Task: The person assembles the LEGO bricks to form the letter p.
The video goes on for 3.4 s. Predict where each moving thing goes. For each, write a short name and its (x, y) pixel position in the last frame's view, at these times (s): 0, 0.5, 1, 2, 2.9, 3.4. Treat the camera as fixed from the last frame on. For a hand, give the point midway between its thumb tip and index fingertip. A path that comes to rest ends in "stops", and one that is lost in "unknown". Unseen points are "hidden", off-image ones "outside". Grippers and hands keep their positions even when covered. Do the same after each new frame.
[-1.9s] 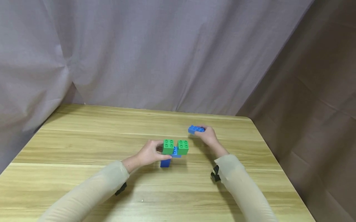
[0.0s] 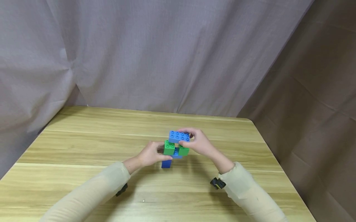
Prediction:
light blue 2x4 LEGO brick: (179, 136) (176, 139) (175, 142) stops
right hand: (184, 137) (181, 140) (180, 142) (180, 142) (176, 140) (175, 141)

